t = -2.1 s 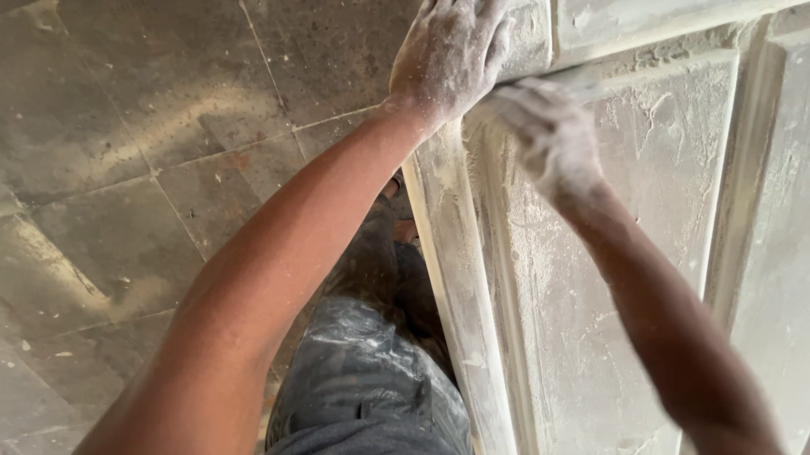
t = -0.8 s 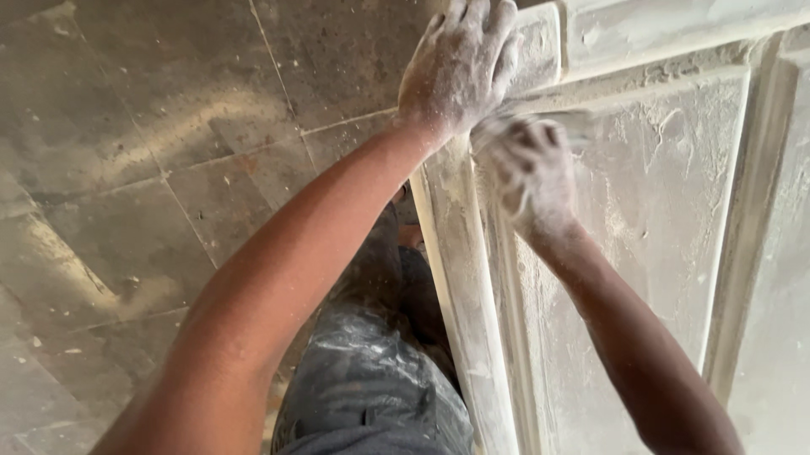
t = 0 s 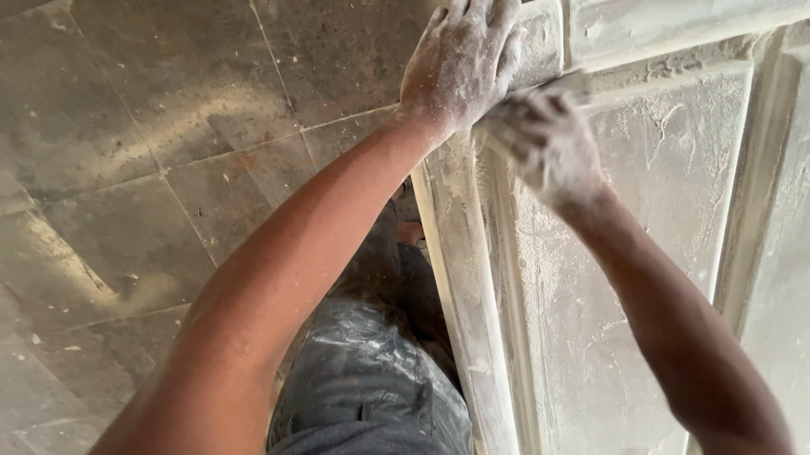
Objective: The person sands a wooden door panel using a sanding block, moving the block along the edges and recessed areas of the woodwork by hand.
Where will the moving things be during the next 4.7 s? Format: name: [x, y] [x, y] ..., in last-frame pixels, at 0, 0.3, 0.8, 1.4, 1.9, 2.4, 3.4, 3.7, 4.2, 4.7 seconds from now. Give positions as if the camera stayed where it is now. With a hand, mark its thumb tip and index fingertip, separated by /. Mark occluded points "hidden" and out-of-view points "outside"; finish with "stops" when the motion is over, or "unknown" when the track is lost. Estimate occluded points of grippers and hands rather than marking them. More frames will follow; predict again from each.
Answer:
dusty sanding block: [542, 96] [535, 118] [564, 96] [531, 145] [480, 167] [483, 127] [484, 154] [481, 163] [508, 229] [554, 164]
left hand: [517, 29]/outside [519, 30]/outside [517, 36]/[503, 14] [515, 36]/outside [522, 35]/[511, 11] [519, 38]/outside [521, 47]/outside [520, 48]/outside [520, 69]/[549, 4] [479, 162]/[566, 151]
right hand: [501, 140]/[478, 133] [512, 152]/[485, 138] [512, 139]/[488, 117] [516, 181]/[480, 161] [486, 161]/[486, 150] [493, 126]/[497, 109] [485, 137]/[491, 129] [481, 139]/[481, 133] [505, 221]/[503, 196] [575, 173]/[553, 165]

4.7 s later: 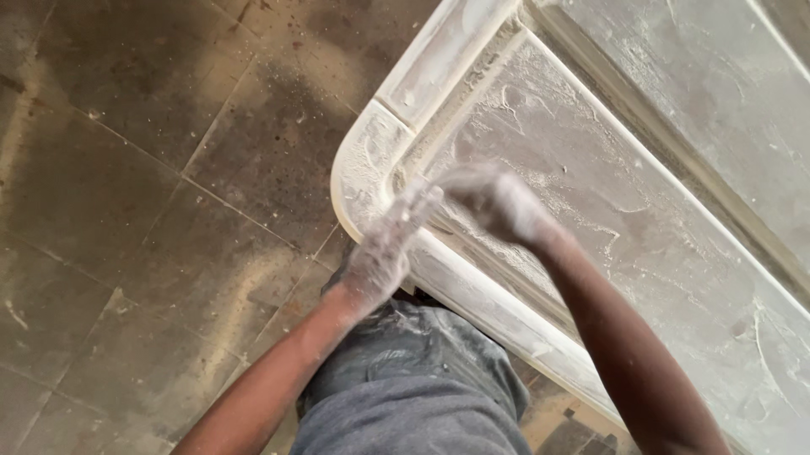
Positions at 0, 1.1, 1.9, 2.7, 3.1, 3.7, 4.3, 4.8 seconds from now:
dusty sanding block: [443, 192] [474, 101] [455, 117] [498, 55] [446, 123] [445, 127] [468, 89] [468, 91]
left hand: [398, 226]/[432, 189] [447, 131]/[483, 102] [446, 131]/[474, 102] [497, 79]/[528, 46] [452, 127]/[484, 89] [447, 138]/[483, 92] [467, 115]/[499, 64] unknown
right hand: [460, 187]/[443, 193] [546, 158]/[553, 133] [549, 155]/[563, 119] [576, 82]/[588, 54] [580, 79]/[595, 44] [558, 65]/[589, 19] [564, 68]/[591, 21] [567, 65]/[594, 21]

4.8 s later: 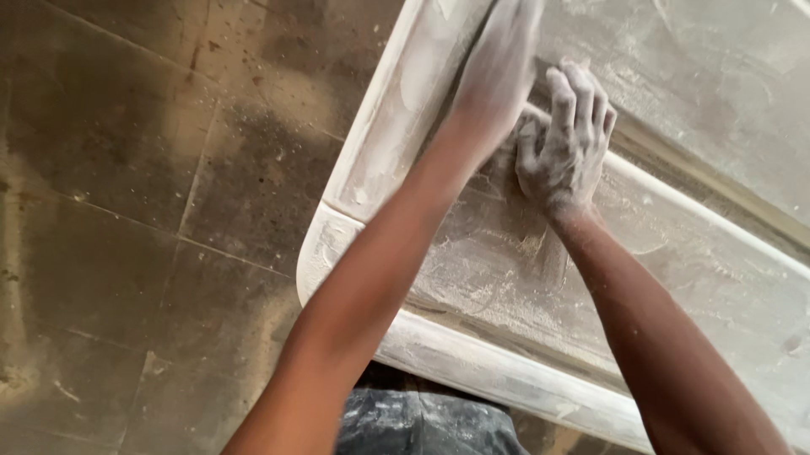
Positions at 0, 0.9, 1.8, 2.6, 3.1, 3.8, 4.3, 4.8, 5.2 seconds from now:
dusty sanding block: [422, 181] [425, 178] hidden [400, 224] [493, 171] [381, 233] [401, 221] [397, 201] [433, 105]
right hand: [534, 120]/[556, 73] [538, 124]/[555, 72] [539, 121]/[558, 75] [544, 124]/[556, 85] [543, 158]/[533, 126] [359, 260]/[382, 230] [381, 239]/[412, 199] [389, 207]/[389, 186] [407, 153]/[422, 123]

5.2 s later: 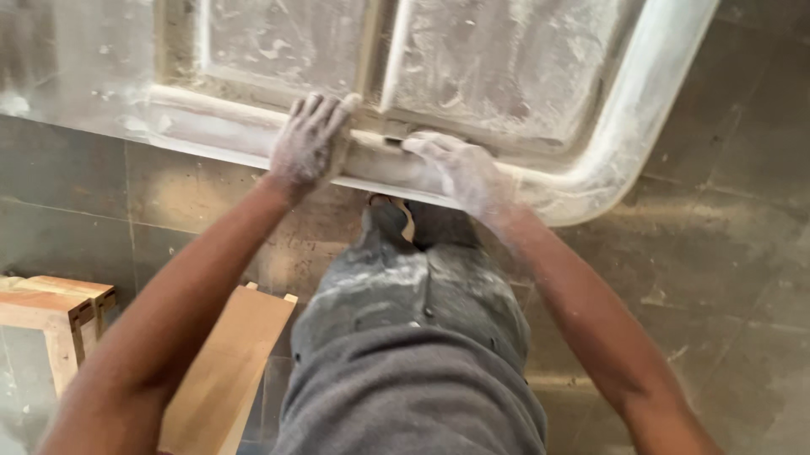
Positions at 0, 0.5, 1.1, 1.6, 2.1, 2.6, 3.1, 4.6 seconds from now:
dusty sanding block: [415, 143] [503, 174] [517, 152] [537, 158] [515, 152] [449, 139] [353, 118] [341, 126]
left hand: [353, 131]/[358, 99] [478, 172]/[527, 149] [495, 175]/[545, 169] [502, 165]/[553, 174] [508, 175]/[540, 170] [459, 151]/[487, 160] [370, 127]/[400, 136] [356, 143]/[363, 135]
right hand: [457, 156]/[430, 147] [502, 180]/[498, 168] [645, 112]/[665, 86] [654, 121]/[678, 92] [647, 118]/[675, 91] [649, 120]/[685, 91] [652, 127]/[685, 92] [511, 88]/[518, 49]

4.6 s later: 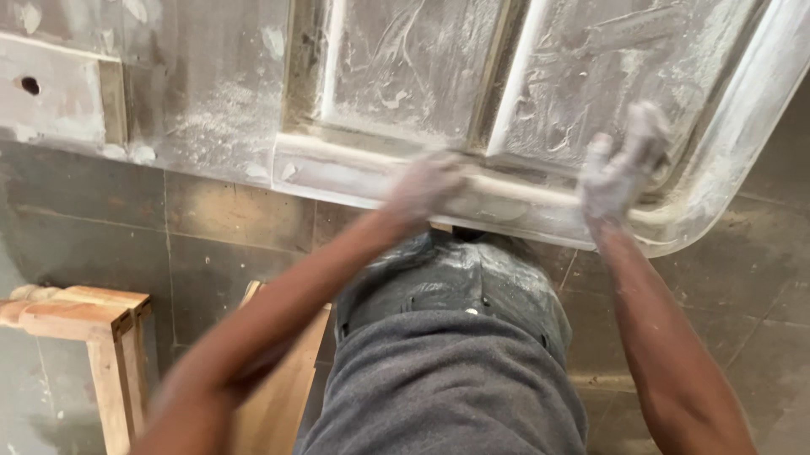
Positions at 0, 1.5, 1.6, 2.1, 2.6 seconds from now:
dusty sanding block: [449, 171] [343, 136] [335, 136] [408, 146] [369, 143]
left hand: [464, 187]/[470, 180] [353, 145]/[367, 142] [318, 120]/[340, 122] [275, 113]/[293, 79] [203, 65]/[186, 37]
right hand: [613, 136]/[633, 104] [590, 84]/[605, 39] [563, 75]/[560, 42] [421, 183]/[388, 142] [400, 167]/[354, 143]

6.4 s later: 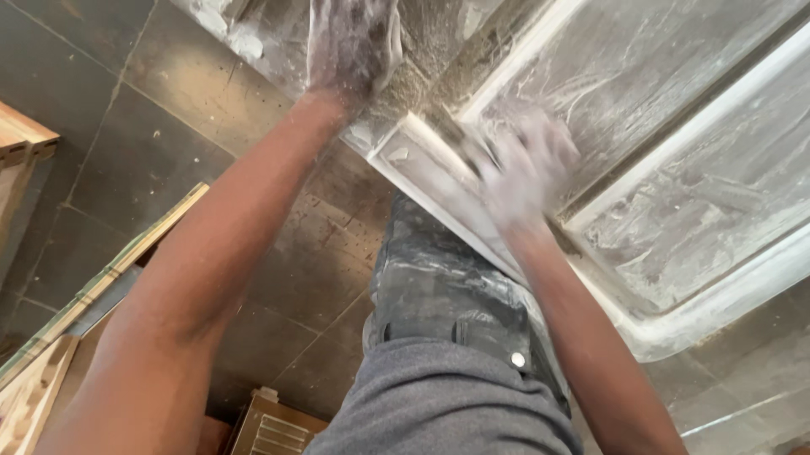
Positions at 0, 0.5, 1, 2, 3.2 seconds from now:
dusty sanding block: [478, 145] [488, 154] [493, 170] [664, 295] [468, 85]
right hand: [484, 144]/[511, 139] [482, 172]/[506, 167] [504, 168]/[509, 161] [634, 324]/[667, 325] [560, 119]/[590, 86]

